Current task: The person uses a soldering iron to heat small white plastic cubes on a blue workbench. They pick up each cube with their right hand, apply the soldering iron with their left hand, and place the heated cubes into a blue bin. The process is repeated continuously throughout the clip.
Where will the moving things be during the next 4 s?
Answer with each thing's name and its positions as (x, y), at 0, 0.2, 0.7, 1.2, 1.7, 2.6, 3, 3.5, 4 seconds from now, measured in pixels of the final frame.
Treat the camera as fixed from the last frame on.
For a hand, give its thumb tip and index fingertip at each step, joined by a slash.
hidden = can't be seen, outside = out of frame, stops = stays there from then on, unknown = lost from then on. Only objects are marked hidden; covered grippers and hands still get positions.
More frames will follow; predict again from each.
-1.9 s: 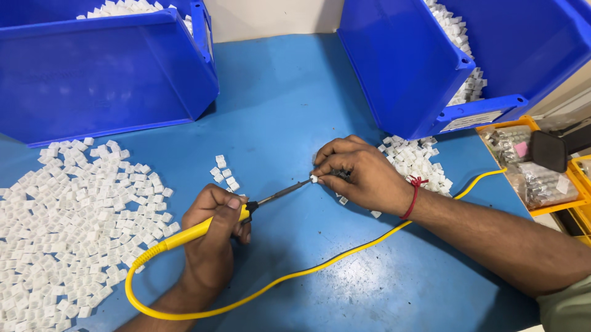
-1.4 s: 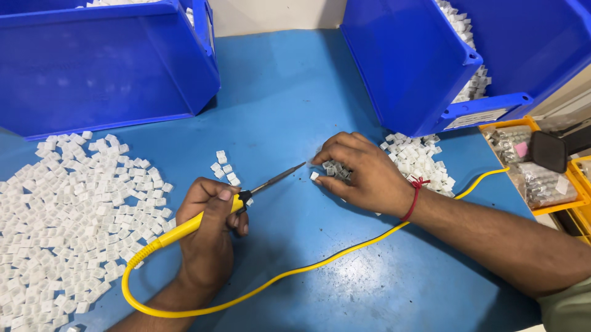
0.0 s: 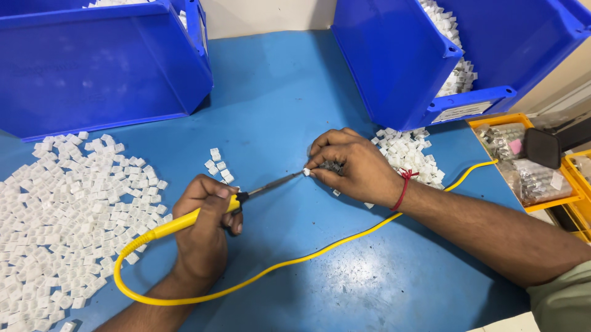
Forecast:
small white plastic cube: (307, 172) (306, 173) (282, 155) stops
right hand: (314, 176)/(311, 169) (313, 183)/(314, 170) (326, 172)/(320, 155) (331, 171)/(320, 155) (329, 169)/(320, 154) (330, 170)/(321, 150) (326, 170)/(323, 152) (326, 167)/(321, 154) (318, 169)/(315, 161)

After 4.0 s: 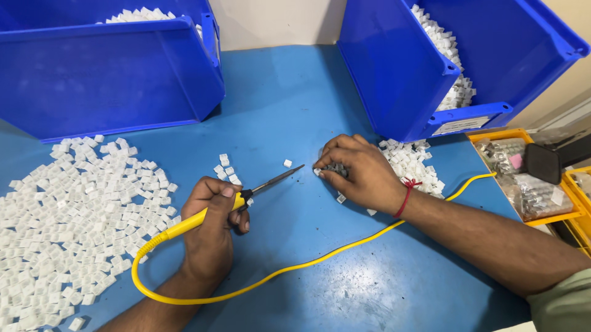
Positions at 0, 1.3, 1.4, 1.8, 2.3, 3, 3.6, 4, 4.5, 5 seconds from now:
small white plastic cube: (317, 172) (313, 178) (312, 180) (311, 178) (311, 177) (311, 178) stops
left hand: (229, 191)/(237, 194) (233, 196)/(242, 201) (230, 195)/(239, 199) (231, 189)/(240, 193) (228, 193)/(234, 200) (233, 195)/(238, 204) (229, 198)/(236, 206) (232, 201)/(237, 209) (222, 191)/(236, 192) (220, 189)/(233, 190)
right hand: (323, 177)/(320, 169) (321, 182)/(319, 176) (319, 186)/(321, 176) (317, 183)/(320, 175) (318, 179)/(314, 170) (319, 180)/(316, 174) (318, 182)/(315, 176) (318, 184)/(316, 178) (315, 185)/(316, 177) (314, 189)/(318, 177)

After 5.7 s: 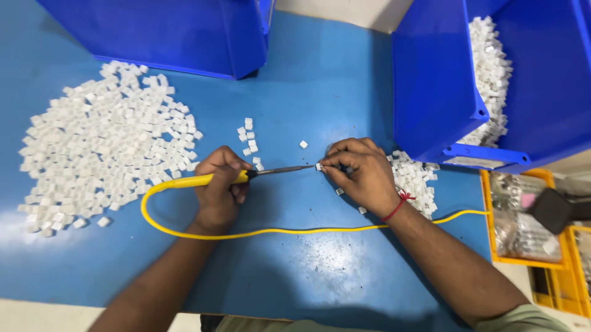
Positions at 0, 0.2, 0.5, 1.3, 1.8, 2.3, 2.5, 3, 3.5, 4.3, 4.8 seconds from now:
yellow soldering iron: (236, 176) (238, 177) (235, 169) (237, 161) (243, 164) (251, 168) (251, 168) (243, 163) (247, 166) (245, 164) (238, 158)
small white plastic cube: (319, 167) (318, 167) (318, 166) (304, 150) stops
small white plastic cube: hidden hidden hidden (329, 158) (324, 159) (323, 160) (323, 159) (323, 160) (322, 161) (322, 159) (315, 144)
left hand: (233, 165)/(239, 172) (237, 164)/(246, 174) (229, 158)/(235, 161) (232, 151)/(239, 154) (240, 153)/(245, 157) (251, 155)/(259, 164) (251, 157)/(259, 166) (240, 153)/(245, 158) (244, 156)/(249, 161) (243, 154)/(248, 158) (233, 148)/(242, 152)
right hand: (325, 172)/(325, 164) (325, 170)/(323, 164) (324, 170)/(326, 162) (334, 164)/(334, 158) (329, 165)/(328, 157) (328, 164)/(327, 159) (329, 164)/(328, 159) (326, 165)/(327, 159) (325, 167)/(326, 162) (325, 169)/(327, 158) (335, 171)/(341, 150)

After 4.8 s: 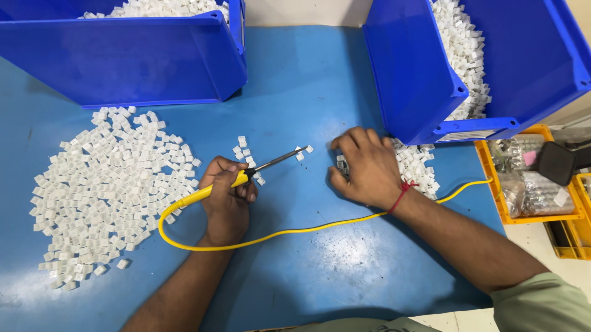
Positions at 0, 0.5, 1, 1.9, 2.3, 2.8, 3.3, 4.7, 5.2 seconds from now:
yellow soldering iron: (237, 179) (236, 178) (244, 182) (248, 184) (243, 182) (248, 187) stops
small white plastic cube: hidden (322, 167) (320, 166) (320, 165) (318, 168) (318, 169) (317, 169) (294, 160) (294, 160)
left hand: (230, 170)/(239, 172) (230, 169)/(240, 171) (241, 174)/(247, 177) (244, 174)/(252, 179) (239, 172)/(247, 176) (246, 176)/(255, 182) stops
right hand: (334, 171)/(335, 149) (324, 174)/(319, 163) (324, 169)/(322, 164) (323, 170)/(327, 163) (322, 175)/(327, 167) (324, 174)/(323, 167) stops

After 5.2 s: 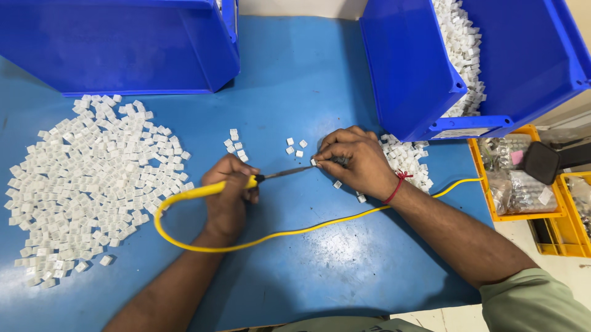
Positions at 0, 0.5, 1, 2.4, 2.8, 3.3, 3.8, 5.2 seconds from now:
yellow soldering iron: (245, 183) (242, 180) (236, 176) (228, 175) stops
small white plastic cube: (314, 162) (315, 163) (313, 166) (311, 164) (295, 145) stops
left hand: (243, 171)/(249, 177) (239, 170)/(246, 175) (231, 167)/(241, 170) (223, 164)/(232, 167) (223, 163)/(232, 166) (222, 163)/(232, 165) (223, 164)/(232, 165) (226, 166)/(235, 170)
right hand: (320, 166)/(317, 161) (319, 166)/(318, 161) (318, 172)/(322, 165) (318, 180)/(320, 163) (329, 164)/(331, 153) (310, 181)/(313, 159) (319, 171)/(314, 163) (315, 172)/(317, 160)

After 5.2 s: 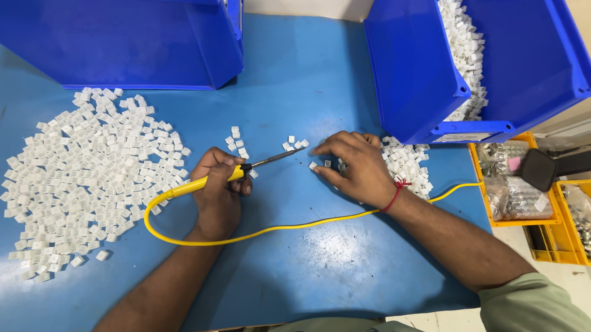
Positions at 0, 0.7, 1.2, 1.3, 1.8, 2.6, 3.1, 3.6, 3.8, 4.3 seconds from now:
yellow soldering iron: (232, 173) (239, 179) (243, 181) (243, 181) (228, 173) (240, 180) (243, 184) (229, 176) (230, 176) (241, 182)
small white plastic cube: (313, 165) (314, 163) (314, 163) (314, 163) (299, 151) stops
small white plastic cube: hidden hidden hidden hidden (328, 163) (315, 166) stops
left hand: (228, 164)/(236, 168) (237, 168)/(242, 174) (242, 168)/(249, 176) (242, 168)/(248, 177) (222, 162)/(231, 166) (239, 169)/(246, 176) (239, 174)/(246, 179) (221, 165)/(230, 170) (222, 167)/(231, 170) (239, 170)/(247, 178)

